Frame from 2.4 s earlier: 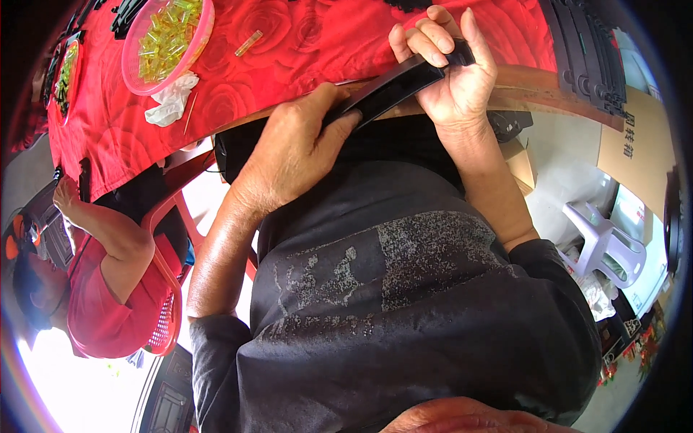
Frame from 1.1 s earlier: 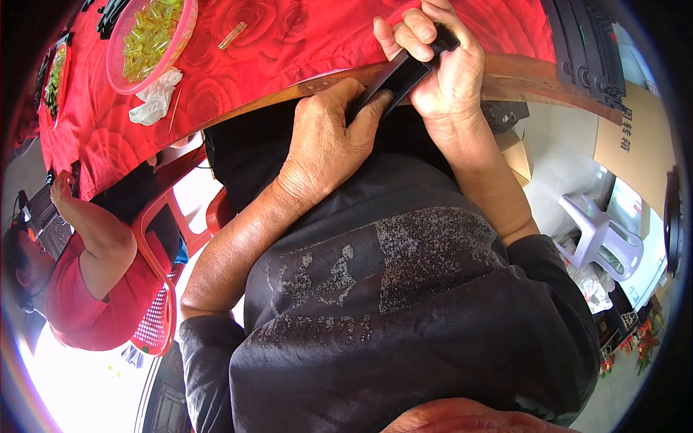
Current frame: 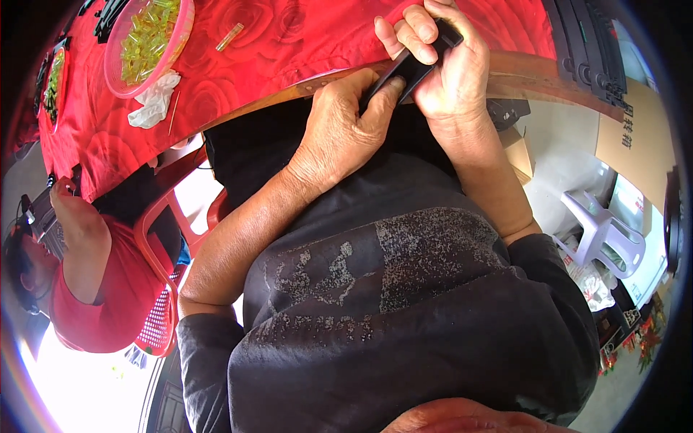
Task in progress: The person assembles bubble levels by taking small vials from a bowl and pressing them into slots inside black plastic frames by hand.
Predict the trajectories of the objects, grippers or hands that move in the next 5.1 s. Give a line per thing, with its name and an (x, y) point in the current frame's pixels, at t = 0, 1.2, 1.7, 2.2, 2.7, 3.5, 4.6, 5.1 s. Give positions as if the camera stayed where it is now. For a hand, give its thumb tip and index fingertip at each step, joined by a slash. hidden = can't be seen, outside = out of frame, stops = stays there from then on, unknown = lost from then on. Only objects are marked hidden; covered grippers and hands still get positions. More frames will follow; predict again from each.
black plastic level frame: (405, 71) (400, 81) (400, 84) (406, 84) (403, 82) (404, 84) (395, 89) (398, 88)
left hand: (396, 90)/(378, 108) (377, 109)/(373, 110) (383, 108)/(373, 112) (384, 107)/(372, 117) (389, 101)/(372, 114) (390, 100)/(386, 100) (373, 114)/(367, 121) (377, 115)/(368, 111)
right hand: (436, 3)/outside (438, 14)/outside (445, 13)/outside (456, 7)/outside (444, 16)/(421, 1) (459, 25)/(445, 19) (435, 19)/(425, 6) (438, 16)/(419, 5)

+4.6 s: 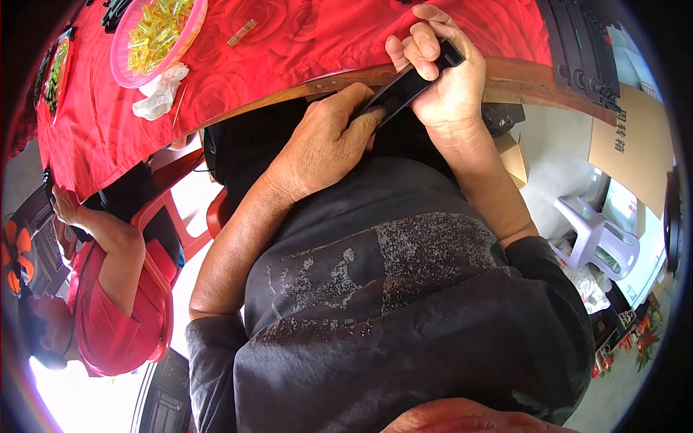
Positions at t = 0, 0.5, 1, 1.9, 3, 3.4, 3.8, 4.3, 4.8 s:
left hand: (378, 115)/(372, 122) (382, 116)/(373, 113) (385, 111)/(376, 112) (370, 124)/(363, 121) (374, 119)/(366, 120) (382, 118)/(374, 117) (390, 111)/(374, 122) (392, 105)/(369, 128) (379, 121)/(377, 118)
right hand: (439, 25)/(431, 13) (443, 23)/(425, 11) (440, 24)/(418, 19) (460, 25)/(433, 16) (450, 24)/(435, 12) (456, 24)/(444, 13) (456, 26)/(444, 17) (449, 27)/(435, 16) (445, 26)/(433, 16)

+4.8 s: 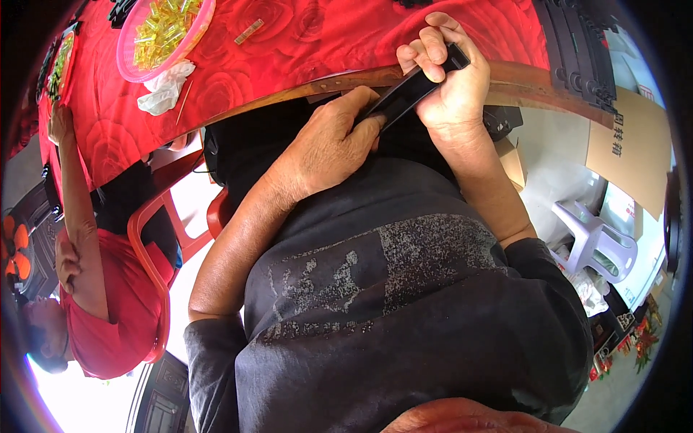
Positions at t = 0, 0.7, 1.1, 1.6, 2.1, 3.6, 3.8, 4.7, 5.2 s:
black plastic level frame: (404, 95) (403, 96) (410, 95) (410, 95) (410, 94) (406, 95) (406, 94) (378, 59) (384, 58)
left hand: (381, 121)/(379, 119) (381, 120)/(376, 120) (387, 119)/(380, 118) (392, 115)/(382, 117) (400, 106)/(378, 128) (383, 115)/(368, 124) (384, 111)/(368, 122) (366, 82)/(363, 109) (381, 89)/(362, 86)
right hand: (446, 30)/(435, 20) (445, 32)/(434, 23) (452, 32)/(442, 22) (451, 32)/(438, 23) (447, 32)/(433, 22) (444, 34)/(430, 25) (443, 33)/(429, 25) (416, 27)/(361, 26) (429, 23)/(377, 20)

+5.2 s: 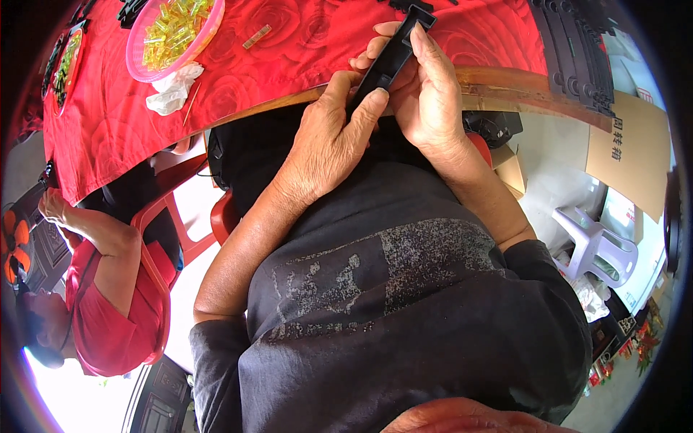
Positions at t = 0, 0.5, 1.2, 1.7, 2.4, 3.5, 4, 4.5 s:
left hand: (383, 95)/(365, 92) (388, 105)/(360, 78) (388, 117)/(367, 67) (386, 119)/(368, 67) (387, 118)/(364, 70) (387, 117)/(365, 63) (387, 107)/(367, 74) (381, 102)/(380, 102)

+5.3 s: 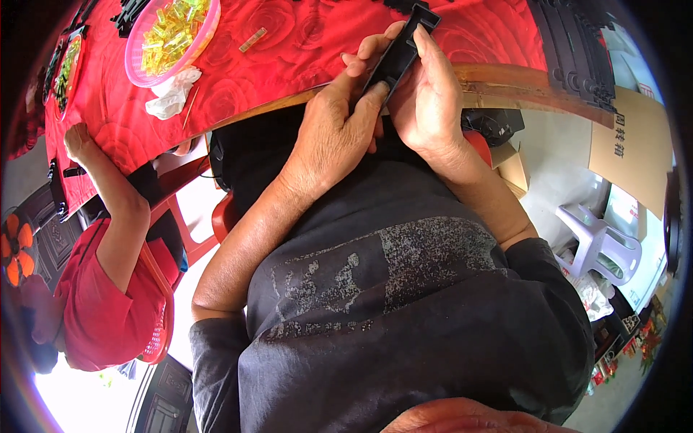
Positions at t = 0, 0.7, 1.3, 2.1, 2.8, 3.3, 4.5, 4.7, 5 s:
black plastic level frame: (394, 63) (396, 58) (400, 64) (424, 44) (435, 89) (520, 73) (594, 58) hidden hidden
left hand: (385, 92)/(378, 99) (359, 110)/(394, 67) (382, 118)/(366, 73) (437, 170)/(436, 104) (471, 420)/(549, 432) (444, 421)/outside (416, 251)/(438, 214) (406, 174)/(416, 158) (395, 161)/(402, 146)
right hand: (433, 31)/(391, 30) (418, 28)/(384, 29) (437, 23)/(399, 21) (427, 37)/(396, 26) (464, 62)/(415, 45) (525, 67)/(505, 50) (593, 21)/(600, 21) outside outside

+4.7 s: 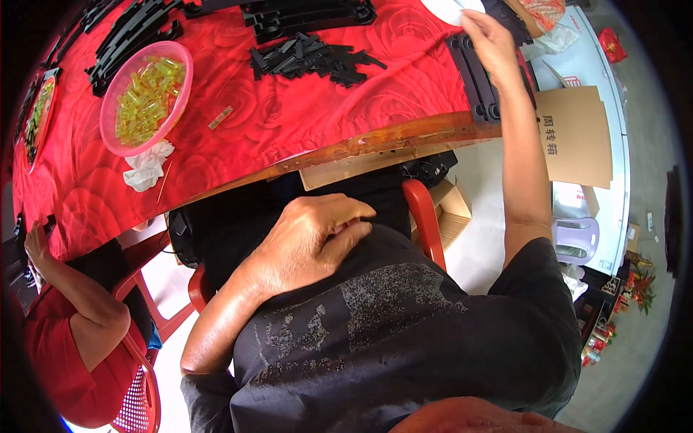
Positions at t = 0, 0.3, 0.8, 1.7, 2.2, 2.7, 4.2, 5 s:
black plastic level frame: hidden hidden (315, 3) (320, 94) (317, 109) (329, 111) (320, 126) (319, 128)
left hand: (364, 230)/(370, 214) (352, 220)/(355, 207) (345, 222)/(345, 211) (336, 178)/(316, 157) (340, 185)/(320, 154) (338, 189)/(322, 158) (153, 110)/(148, 95) (300, 113)/(290, 100)
right hand: (463, 20)/(463, 13) outside outside (318, 164)/(319, 113) (337, 164)/(308, 114) (345, 113)/(319, 101) (331, 118)/(310, 115) (329, 124)/(307, 120)

